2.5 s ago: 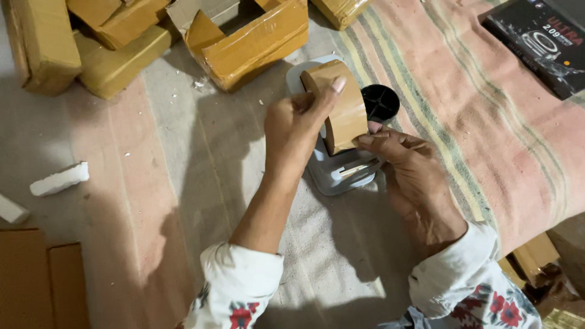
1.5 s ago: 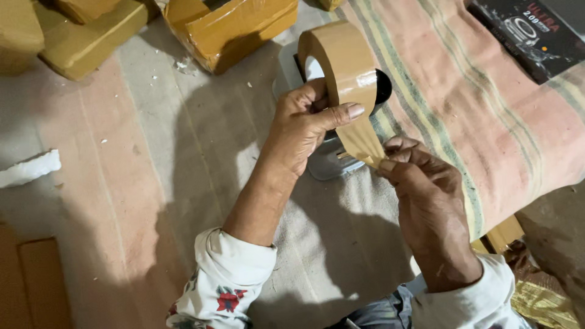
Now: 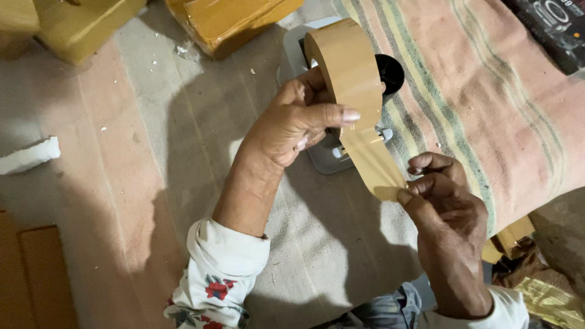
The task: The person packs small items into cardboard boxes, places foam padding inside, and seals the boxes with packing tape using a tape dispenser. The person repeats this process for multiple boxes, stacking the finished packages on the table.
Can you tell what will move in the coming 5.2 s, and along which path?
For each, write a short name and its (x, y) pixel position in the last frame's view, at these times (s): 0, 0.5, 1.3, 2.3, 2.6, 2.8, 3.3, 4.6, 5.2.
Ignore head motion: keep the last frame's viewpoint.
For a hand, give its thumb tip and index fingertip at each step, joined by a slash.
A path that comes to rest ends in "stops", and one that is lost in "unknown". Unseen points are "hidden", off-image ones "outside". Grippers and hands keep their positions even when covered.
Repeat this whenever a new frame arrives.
brown packing tape roll: (346, 75) (341, 80) (349, 81) (364, 73) (362, 63) (359, 71) stops
left hand: (349, 115)/(353, 87) (346, 134)/(356, 89) (163, 34)/(177, 43) (361, 63)/(347, 90) (357, 70)/(358, 64) (350, 88)/(350, 71) (348, 97)/(349, 69) (358, 83)/(355, 88) (359, 72)/(351, 91)
right hand: (403, 199)/(405, 201) (392, 199)/(392, 198) (381, 187)/(381, 184) (393, 180)/(394, 178) (408, 179)/(410, 182) (410, 179)/(414, 183) (390, 170)/(394, 172) (388, 175)/(389, 166) (388, 173)/(388, 171)

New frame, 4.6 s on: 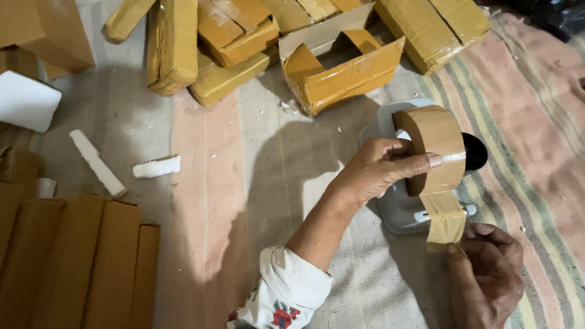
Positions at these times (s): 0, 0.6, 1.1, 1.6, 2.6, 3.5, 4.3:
brown packing tape roll: (431, 149) (425, 149) (427, 148) (431, 146) (439, 124) stops
open cardboard box with raised flaps: (343, 62) (343, 62) (343, 62) (343, 62) (349, 55) (198, 34) (136, 69)
wide yellow taped box with centre seam: (431, 27) (431, 27) (431, 27) (431, 27) (431, 27) hidden (233, 120)
left hand: (433, 162)/(426, 165) (436, 154)/(423, 167) (429, 147)/(415, 167) (391, 125)/(388, 144) (328, 97)/(322, 93) (197, 85)/(193, 94) (199, 107)/(188, 100)
right hand: (453, 251)/(454, 243) (454, 249)/(453, 248) (469, 253)/(464, 255) (469, 251)/(461, 253) (572, 205)/(572, 199) unknown

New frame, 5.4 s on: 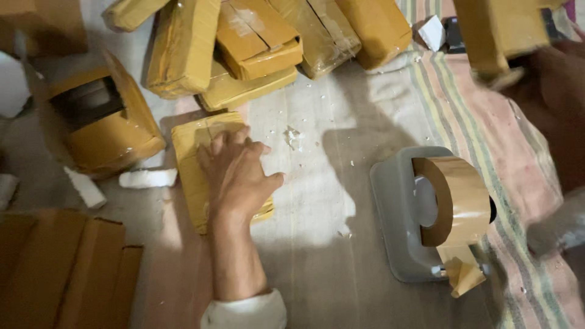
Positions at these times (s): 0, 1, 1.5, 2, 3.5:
wide yellow taped box with centre seam: (219, 171) (177, 160) stops
flat tan box with open end flap: (501, 37) (251, 180) (252, 169) (271, 183) (271, 183)
orange box with clear tape patch: (258, 38) (258, 38) (219, 28) (236, 38) (236, 38)
narrow pale yellow taped box: (315, 35) (315, 35) (315, 35) (312, 13) (310, 42)
left hand: (279, 178)/(265, 152) (200, 130)/(196, 122) (222, 121)/(212, 116) (270, 127)/(249, 114) (266, 96)/(257, 91)
right hand: (522, 51)/(505, 43) (300, 95)/(300, 93) (263, 34)/(261, 41) (329, 28)/(329, 50) (375, 34)/(378, 41)

